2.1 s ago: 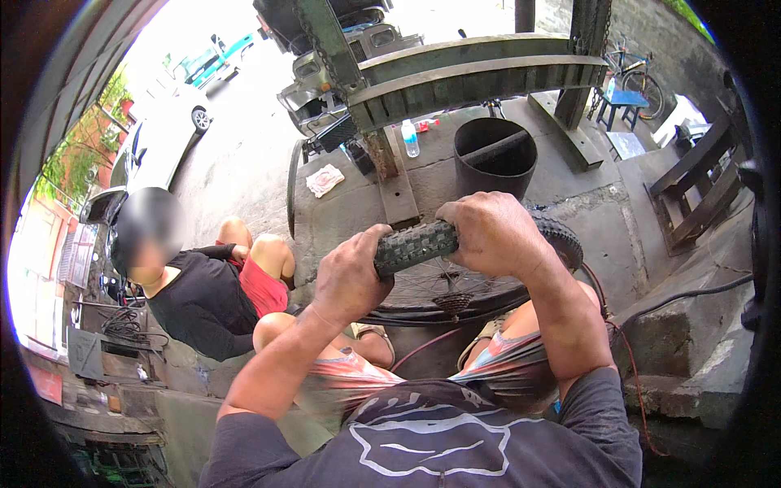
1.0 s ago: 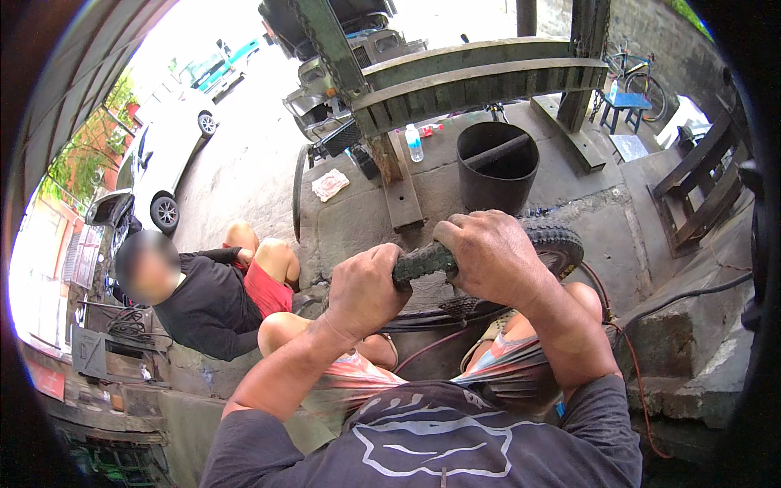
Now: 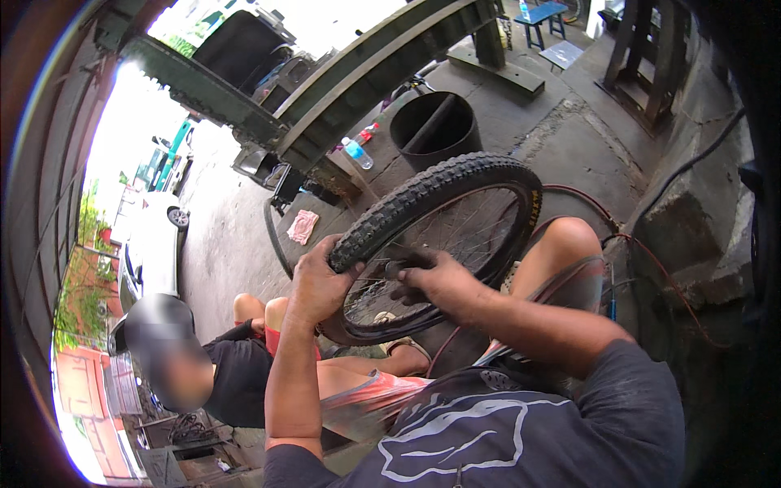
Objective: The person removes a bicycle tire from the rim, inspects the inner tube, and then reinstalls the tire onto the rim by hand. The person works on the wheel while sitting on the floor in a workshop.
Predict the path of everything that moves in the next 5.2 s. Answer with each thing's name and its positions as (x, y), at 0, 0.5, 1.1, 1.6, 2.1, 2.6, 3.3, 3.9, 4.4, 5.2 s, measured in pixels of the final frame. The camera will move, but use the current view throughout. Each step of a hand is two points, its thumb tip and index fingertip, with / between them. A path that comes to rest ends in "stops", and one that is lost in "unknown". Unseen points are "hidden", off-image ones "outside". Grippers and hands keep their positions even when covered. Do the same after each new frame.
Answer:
bicycle wheel with black knobby tire: (433, 248) (439, 251) (408, 259) (417, 268) (409, 269) (421, 251) (430, 246) (428, 254) (413, 255) (412, 260)
left hand: (361, 266)/(349, 241) (369, 274)/(365, 231) (336, 307)/(317, 272) (364, 281)/(351, 229) (353, 305)/(344, 273) (376, 274)/(356, 241) (390, 279)/(371, 246) (379, 278)/(373, 246) (356, 306)/(337, 277) (372, 287)/(358, 250)
right hand: (395, 277)/(384, 262) (384, 267)/(382, 256) (402, 229)/(390, 228) (398, 257)/(376, 234) (388, 255)/(376, 248) (399, 289)/(396, 270) (390, 300)/(373, 289) (392, 225)/(365, 212) (404, 212)/(391, 202) (403, 239)/(386, 231)

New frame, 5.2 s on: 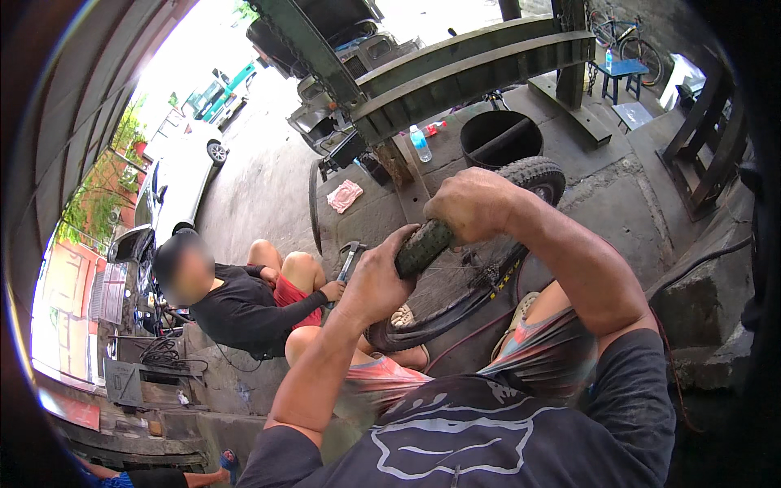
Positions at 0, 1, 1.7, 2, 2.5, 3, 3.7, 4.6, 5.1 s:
bicycle wheel with black knobby tire: (461, 254) (474, 261) (481, 248) (471, 243) (471, 254) (469, 253) (493, 249) (479, 252) (448, 257)
left hand: (417, 267)/(415, 229) (425, 269)/(424, 219) (416, 261)/(409, 226) (389, 277)/(380, 247) (415, 258)/(407, 209) (404, 262)/(403, 217) (472, 234)/(452, 190) (429, 240)/(436, 216) (420, 249)/(424, 213)
right hand: (459, 232)/(445, 220) (477, 229)/(433, 183) (457, 231)/(447, 219) (469, 213)/(457, 195) (459, 224)/(439, 205) (457, 221)/(440, 207) (455, 260)/(448, 237) (476, 218)/(462, 206) (456, 223)/(456, 218)

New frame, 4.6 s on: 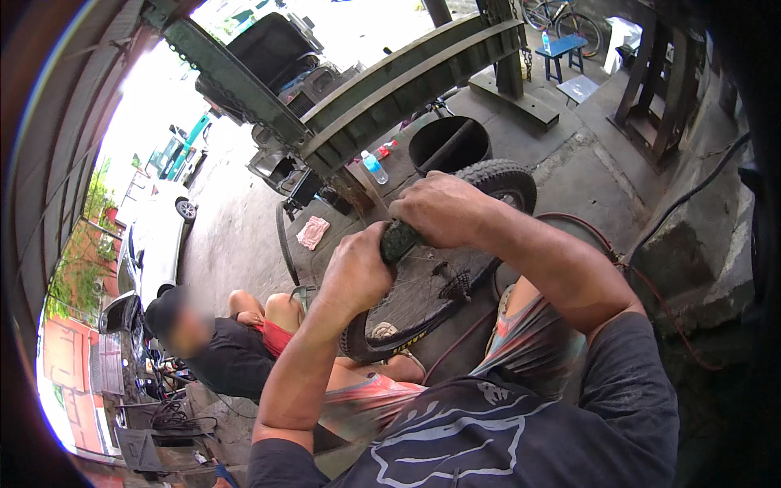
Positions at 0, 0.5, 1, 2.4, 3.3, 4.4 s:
bicycle wheel with black knobby tire: (439, 260) (411, 271) (407, 290) (432, 254) (437, 258) (432, 268)
left hand: (388, 259)/(391, 235) (383, 270)/(380, 235) (378, 283)/(374, 262) (384, 264)/(363, 253) (381, 274)/(366, 250) (356, 281)/(345, 244)
right hand: (429, 229)/(413, 221) (412, 237)/(411, 233) (430, 235)/(425, 216) (389, 290)/(379, 269) (400, 221)/(380, 214) (461, 194)/(435, 178)

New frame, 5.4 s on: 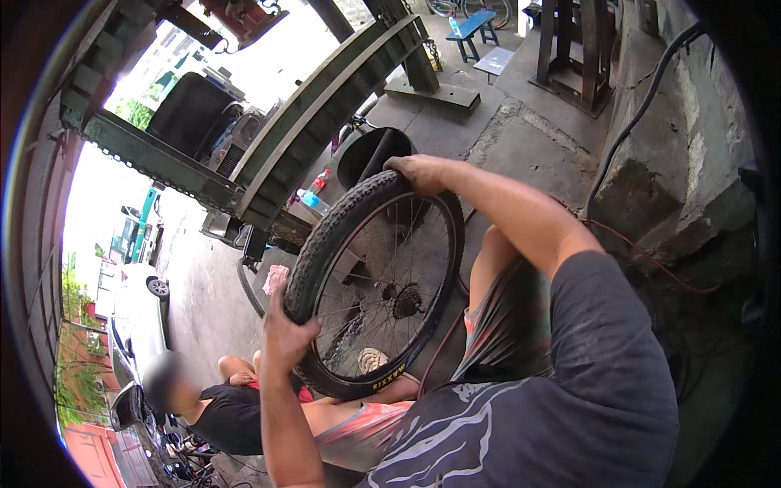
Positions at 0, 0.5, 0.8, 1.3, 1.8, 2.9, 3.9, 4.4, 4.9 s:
bicycle wheel with black knobby tire: (376, 285) (376, 270) (381, 273) (386, 268) (386, 268) (380, 272) (381, 273) (376, 274) (366, 275)
left hand: (314, 318)/(286, 282) (322, 256)/(303, 236) (355, 215)/(346, 180) (367, 192)/(355, 189) (372, 191)/(358, 194) (371, 194)/(359, 195) (359, 216)/(365, 173) (322, 283)/(293, 229) (317, 357)/(289, 339)
right hand: (410, 188)/(386, 166) (372, 207)/(366, 206) (366, 217)/(363, 214) (377, 215)/(378, 200) (379, 228)/(372, 202) (381, 219)/(382, 184) (367, 221)/(378, 223) (387, 200)/(361, 186) (404, 191)/(387, 179)

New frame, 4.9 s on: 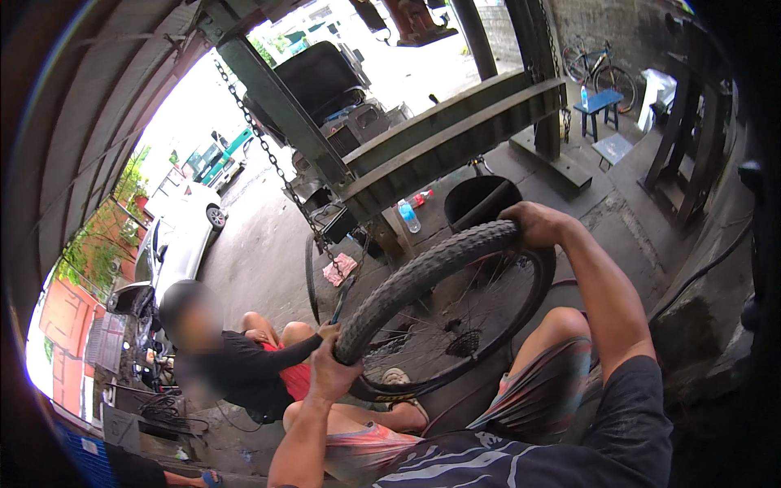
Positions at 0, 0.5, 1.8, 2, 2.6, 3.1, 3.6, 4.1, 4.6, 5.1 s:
bicycle wheel with black knobby tire: (447, 310) (463, 318) (440, 328) (439, 330) (435, 336) (442, 331) (449, 330) (438, 329) (426, 333) (435, 349)
left hand: (362, 359)/(345, 332) (412, 317)/(409, 278) (384, 324)/(384, 284) (407, 304)/(412, 265) (405, 314)/(410, 278) (398, 320)/(402, 278) (368, 340)/(369, 307) (402, 322)/(403, 288) (375, 340)/(368, 304) (419, 343)/(424, 325)
right hand: (512, 251)/(501, 232) (454, 297)/(434, 272) (481, 279)/(460, 256) (463, 285)/(449, 264) (460, 295)/(438, 273) (493, 286)/(473, 270) (504, 290)/(483, 267) (441, 299)/(432, 288) (439, 304)/(440, 285) (456, 332)/(448, 312)

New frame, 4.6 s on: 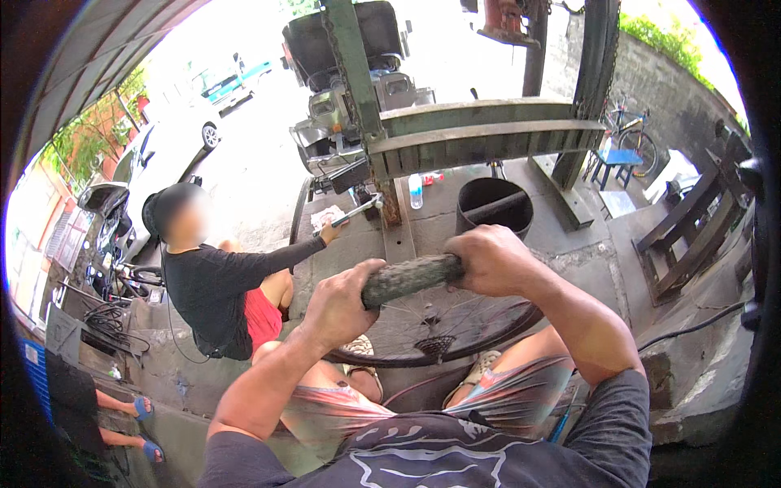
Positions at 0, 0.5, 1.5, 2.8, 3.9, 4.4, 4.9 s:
bicycle wheel with black knobby tire: (433, 307) (437, 326) (427, 330) (420, 305) (424, 298) (436, 298) (441, 300)
left hand: (377, 303)/(381, 263) (423, 316)/(430, 299) (414, 307)/(421, 278) (385, 287)/(376, 243) (361, 283)/(354, 246) (399, 280)/(400, 230) (398, 272)/(403, 225)
right hand: (453, 283)/(458, 265) (462, 314)/(458, 293) (445, 312)/(444, 293) (450, 268)/(431, 228) (449, 247)/(436, 220) (451, 259)/(431, 236) (442, 257)/(424, 234)

